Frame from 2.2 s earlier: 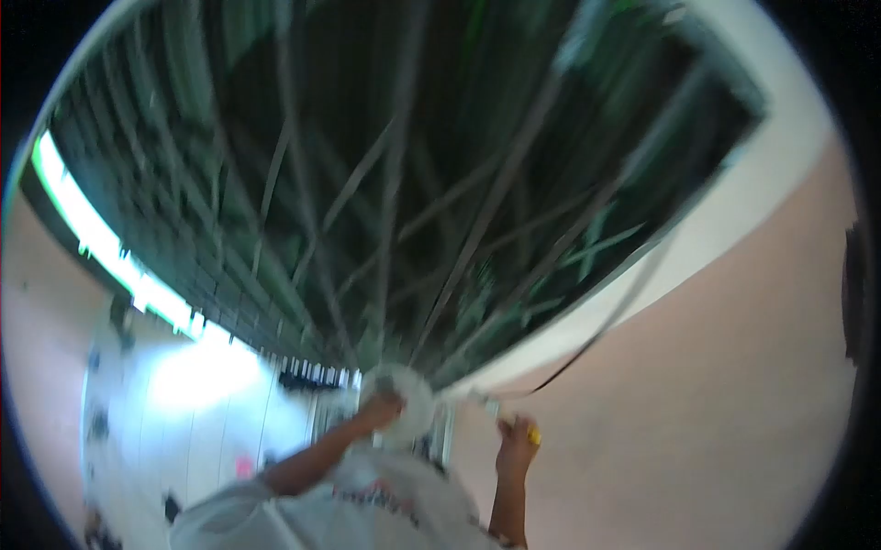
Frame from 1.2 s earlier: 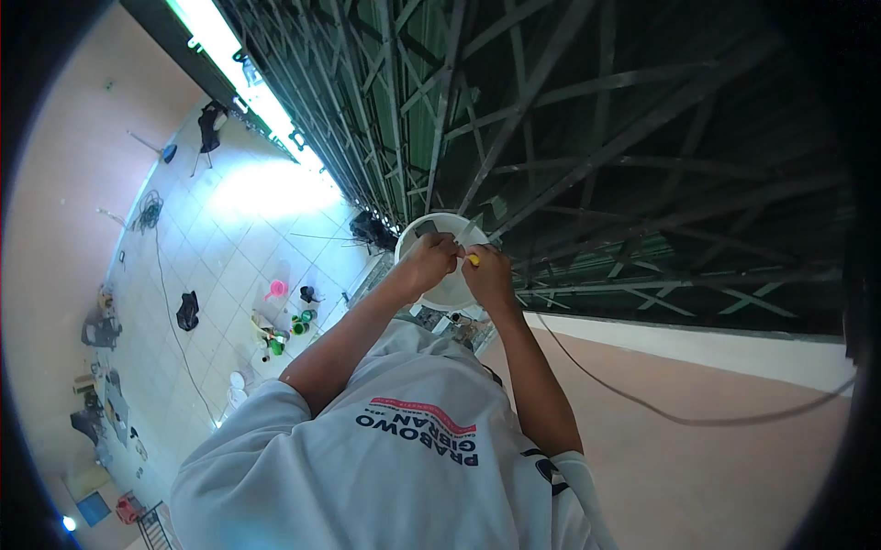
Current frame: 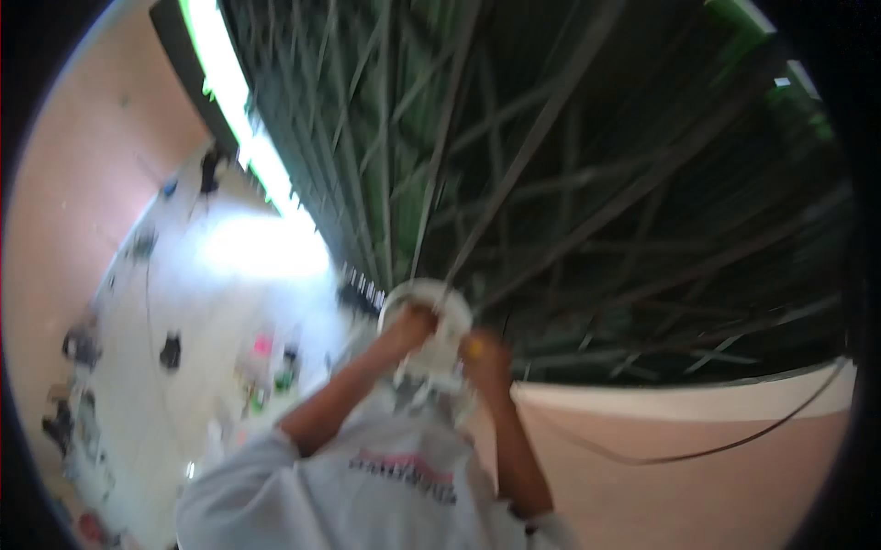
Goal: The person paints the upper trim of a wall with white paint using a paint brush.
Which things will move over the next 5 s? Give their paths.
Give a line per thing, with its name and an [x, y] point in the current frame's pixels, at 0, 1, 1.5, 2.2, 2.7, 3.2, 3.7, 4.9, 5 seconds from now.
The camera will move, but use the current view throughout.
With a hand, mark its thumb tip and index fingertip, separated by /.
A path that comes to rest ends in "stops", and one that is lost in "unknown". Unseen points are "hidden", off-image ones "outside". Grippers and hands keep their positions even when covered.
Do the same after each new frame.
paint brush with yellow handle: [471, 346] [479, 372] [506, 377] [487, 369] [494, 367] [498, 370] [492, 352] [501, 373] [506, 376]
white paint bucket: [425, 324] [439, 335] [445, 337] [449, 343] [445, 338] [442, 340] [459, 347] [483, 340] [488, 338]
left hand: [430, 333]/[434, 328] [440, 344]/[449, 331] [443, 337]/[443, 334] [457, 323]/[461, 332] [452, 329]/[459, 324] [450, 331]/[456, 327] [454, 314]/[455, 326] [464, 319]/[470, 326] [465, 314]/[471, 320]
right hand: [462, 348]/[465, 339] [480, 368]/[478, 367] [499, 371]/[499, 366] [503, 381]/[501, 375] [502, 379]/[496, 388] [505, 374]/[501, 379] [502, 372]/[492, 371] [526, 391]/[514, 383] [534, 397]/[519, 390]

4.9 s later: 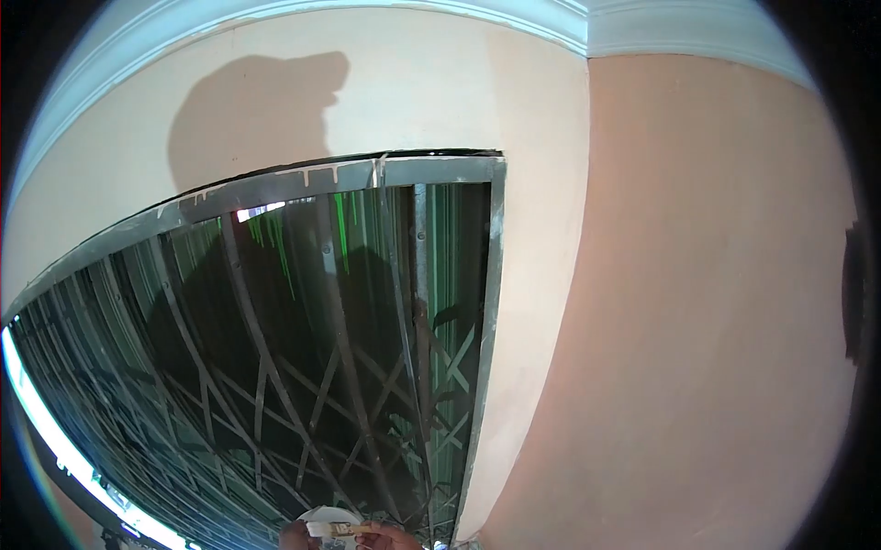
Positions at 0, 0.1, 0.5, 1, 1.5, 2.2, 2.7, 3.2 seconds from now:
paint brush with yellow handle: [347, 529] [341, 529] [320, 523] [316, 399] [425, 15] [506, 24] [273, 25] [387, 11]
white paint bucket: [328, 524] [329, 520] [327, 514] [333, 526] [320, 536] [314, 537] stops
left hand: [303, 523]/[312, 524] [299, 520]/[309, 520] [303, 524]/[311, 531] [304, 524]/[309, 540] [305, 535]/[309, 547] [299, 539]/[306, 542] stops
right hand: [375, 523]/[362, 527] [373, 522]/[359, 527] [358, 514]/[343, 517] [398, 412]/[368, 390] [453, 20]/[447, 18] [504, 32]/[509, 28] [273, 33]/[278, 23] [374, 13]/outside

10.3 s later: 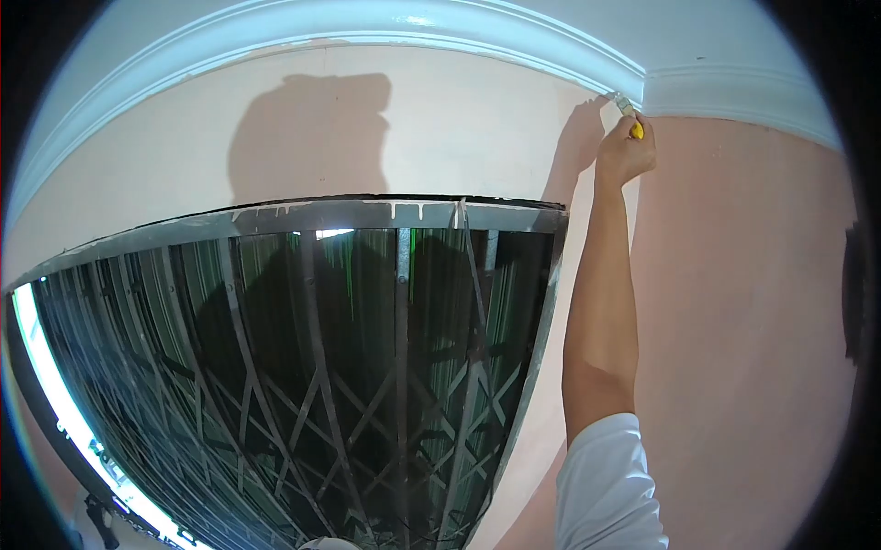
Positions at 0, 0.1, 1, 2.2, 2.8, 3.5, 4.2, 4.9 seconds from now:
paint brush with yellow handle: hidden [606, 99] [355, 33] hidden hidden [322, 541] [359, 540] [327, 481]
white paint bucket: hidden [328, 547] outside outside outside outside outside outside

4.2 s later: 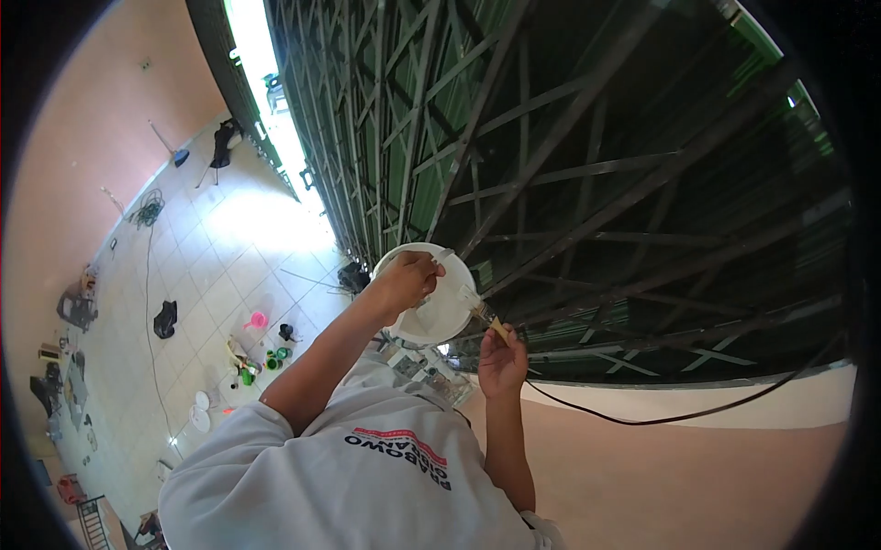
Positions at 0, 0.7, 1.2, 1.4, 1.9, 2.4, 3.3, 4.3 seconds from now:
paint brush with yellow handle: [496, 323] [570, 263] hidden hidden hidden hidden hidden hidden
white paint bucket: [425, 293] [420, 289] [419, 287] [416, 281] [405, 275] [405, 276] [414, 278] [410, 284]
left hand: [436, 262]/[440, 276] [420, 289]/[426, 279] [421, 262]/[425, 271] [417, 261]/[421, 270] [407, 263]/[413, 271] [402, 278]/[402, 278] [410, 257]/[413, 267] [413, 270]/[414, 273]
right hand: [514, 334]/[507, 327] [598, 293]/[592, 278] unknown

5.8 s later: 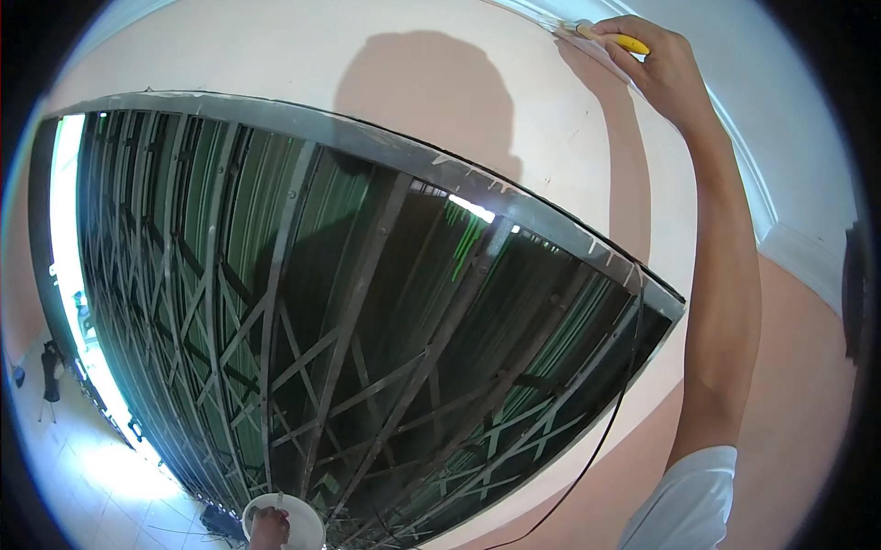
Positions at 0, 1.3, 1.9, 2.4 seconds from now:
paint brush with yellow handle: [600, 36] [666, 79] [690, 107] [746, 195]
white paint bucket: [284, 525] [288, 520] [291, 518] [302, 518]
right hand: [607, 40]/[600, 30] [665, 83]/[666, 78] [699, 118]/[693, 103] [748, 194]/[749, 188]

